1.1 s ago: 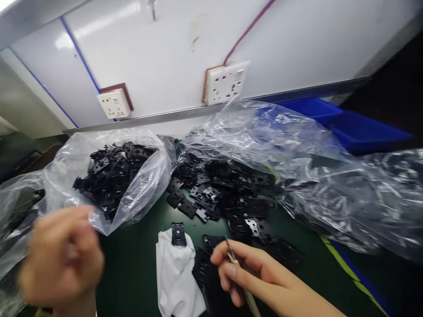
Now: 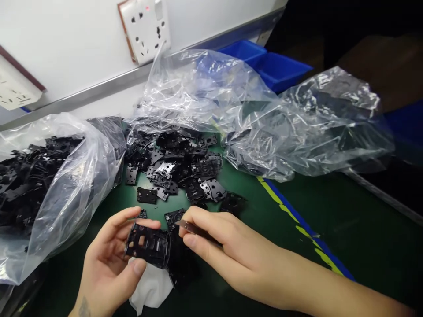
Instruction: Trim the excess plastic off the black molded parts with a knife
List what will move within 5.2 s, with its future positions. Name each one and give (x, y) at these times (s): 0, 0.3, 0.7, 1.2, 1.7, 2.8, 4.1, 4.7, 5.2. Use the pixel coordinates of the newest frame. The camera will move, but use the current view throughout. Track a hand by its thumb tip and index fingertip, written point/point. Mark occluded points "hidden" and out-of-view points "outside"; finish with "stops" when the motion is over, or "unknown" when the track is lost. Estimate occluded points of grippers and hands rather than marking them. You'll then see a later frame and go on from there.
utility knife with cream handle: (202, 234) (187, 234) (226, 228) (227, 227) (200, 239) (209, 239) (198, 251) (199, 241) (206, 249)
black molded plastic part: (148, 245) (156, 248) (157, 249) (157, 248) (154, 247) (159, 260) (155, 271) hidden hidden
left hand: (149, 245)/(137, 210) (165, 246)/(146, 225) (168, 249)/(144, 230) (166, 252)/(143, 231) (162, 252)/(140, 232) (164, 264)/(168, 231) (158, 295)/(152, 247) (7, 255)/(26, 252) (140, 210)/(143, 192)
right hand: (186, 233)/(187, 246) (181, 252)/(185, 242) (178, 276)/(198, 242) (174, 261)/(196, 238) (173, 285)/(204, 255) (177, 248)/(184, 256) (175, 272)/(181, 273) (175, 258)/(189, 255) (174, 262)/(195, 258)

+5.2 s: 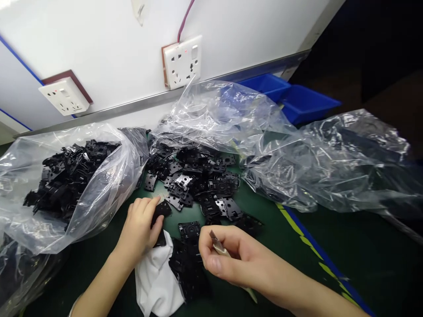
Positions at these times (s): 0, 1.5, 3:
utility knife with cream handle: (226, 256) (225, 252) (214, 268)
white cloth: (157, 278) (152, 250) (183, 275)
black molded plastic part: (162, 210) (196, 253) (194, 275)
left hand: (158, 215)/(162, 199) (154, 257)/(148, 275) (192, 256)/(192, 254)
right hand: (199, 259)/(213, 265) (203, 247)/(215, 253) (199, 277)/(203, 277)

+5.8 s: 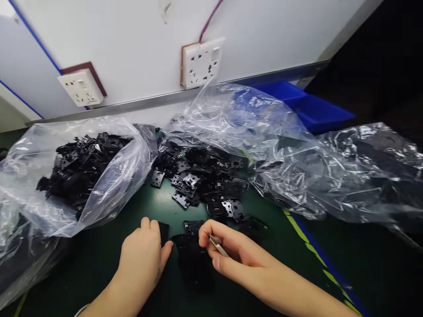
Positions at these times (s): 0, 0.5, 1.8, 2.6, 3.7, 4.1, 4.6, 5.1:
utility knife with cream handle: (220, 249) (225, 253) (228, 251) (219, 250) (216, 247) (222, 239) (219, 253) (222, 247)
white cloth: (70, 254) (161, 255) (181, 264) (181, 268) (171, 260) (172, 241) (175, 267) (167, 236)
black molded plastic part: (163, 232) (171, 252) (196, 259) (193, 255) (187, 255) (190, 243) (188, 260) (189, 254)
left hand: (163, 236)/(157, 237) (177, 270)/(176, 235) (182, 250)/(183, 227) (190, 247)/(189, 246) (169, 220)/(173, 235) (159, 218)/(170, 215) (184, 254)/(185, 230) (143, 210)/(173, 214)
right hand: (207, 254)/(205, 249) (199, 264)/(210, 267) (197, 250)/(216, 261) (194, 249)/(210, 257) (191, 246)/(209, 258) (197, 239)/(216, 253) (191, 253)/(212, 265) (200, 249)/(219, 259)

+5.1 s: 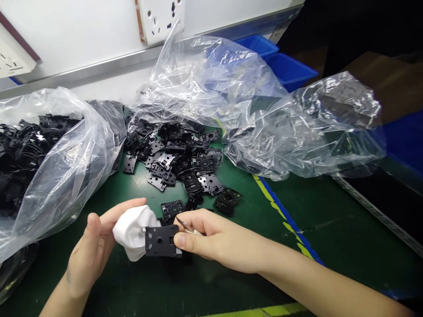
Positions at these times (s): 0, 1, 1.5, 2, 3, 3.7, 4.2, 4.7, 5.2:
utility knife with cream handle: (192, 231) (192, 226) (197, 238) (202, 251) (197, 228) (198, 217) (196, 222) (200, 222) (212, 222)
white cloth: (133, 231) (131, 250) hidden hidden (149, 271) (138, 232) (171, 251) (144, 247) (114, 216)
black molded plastic part: hidden hidden hidden hidden (169, 249) (169, 231) (173, 226) (171, 240) (167, 226)
left hand: (98, 209)/(141, 203) (140, 221)/(149, 218) unknown
right hand: (166, 241)/(190, 242) (165, 230)/(185, 240) unknown

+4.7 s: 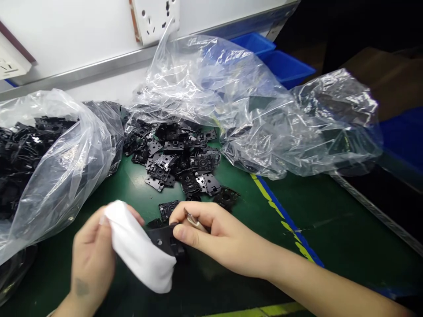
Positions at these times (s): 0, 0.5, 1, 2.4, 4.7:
utility knife with cream handle: (196, 223) (206, 224) (202, 226) (208, 222) (209, 225)
white cloth: (140, 248) (110, 218) (129, 236) (150, 278) (83, 286)
black molded plastic part: (167, 241) (162, 228) (159, 236) (156, 249) hidden
left hand: (114, 212)/(129, 218) (92, 194)/(94, 187) (119, 208)/(138, 202) (137, 244)/(147, 252) (58, 260)/(76, 251)
right hand: (167, 229)/(178, 236) (173, 218)/(179, 223) (170, 228)/(177, 232) (172, 214)/(184, 223) (168, 207)/(185, 209)

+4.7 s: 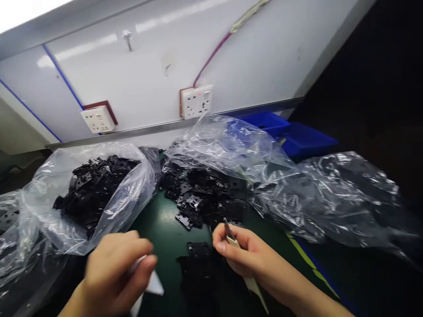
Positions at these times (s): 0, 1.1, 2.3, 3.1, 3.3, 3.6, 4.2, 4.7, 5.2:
utility knife with cream handle: (242, 262) (238, 219) (258, 213) (286, 240) (282, 255) (261, 269) (251, 267) (253, 265) (254, 259)
white cloth: (147, 282) hidden (179, 229) (190, 262) stops
black molded plastic part: hidden hidden hidden (252, 250) (241, 260) (223, 262) (224, 269) (222, 265) (224, 259)
black molded plastic part: hidden hidden hidden (196, 200) (187, 238) (193, 272) (184, 285) (183, 281) (187, 265)
heap of black molded parts: (202, 194) (207, 225) (190, 211) stops
left hand: (147, 250)/(150, 250) (214, 198)/(212, 184) (212, 196)/(208, 190) (205, 198)/(204, 184) (200, 237)/(201, 234) (212, 269)/(213, 291) (204, 282)/(202, 287) (203, 277)/(204, 284) (190, 247)/(193, 243)
right hand: (209, 238)/(219, 247) (240, 223)/(224, 203) (247, 214)/(246, 214) (251, 246)/(259, 231) (247, 253)/(249, 237) (224, 250)/(220, 240) (222, 259)/(206, 247) (218, 243)/(207, 242) (224, 248)/(214, 238)

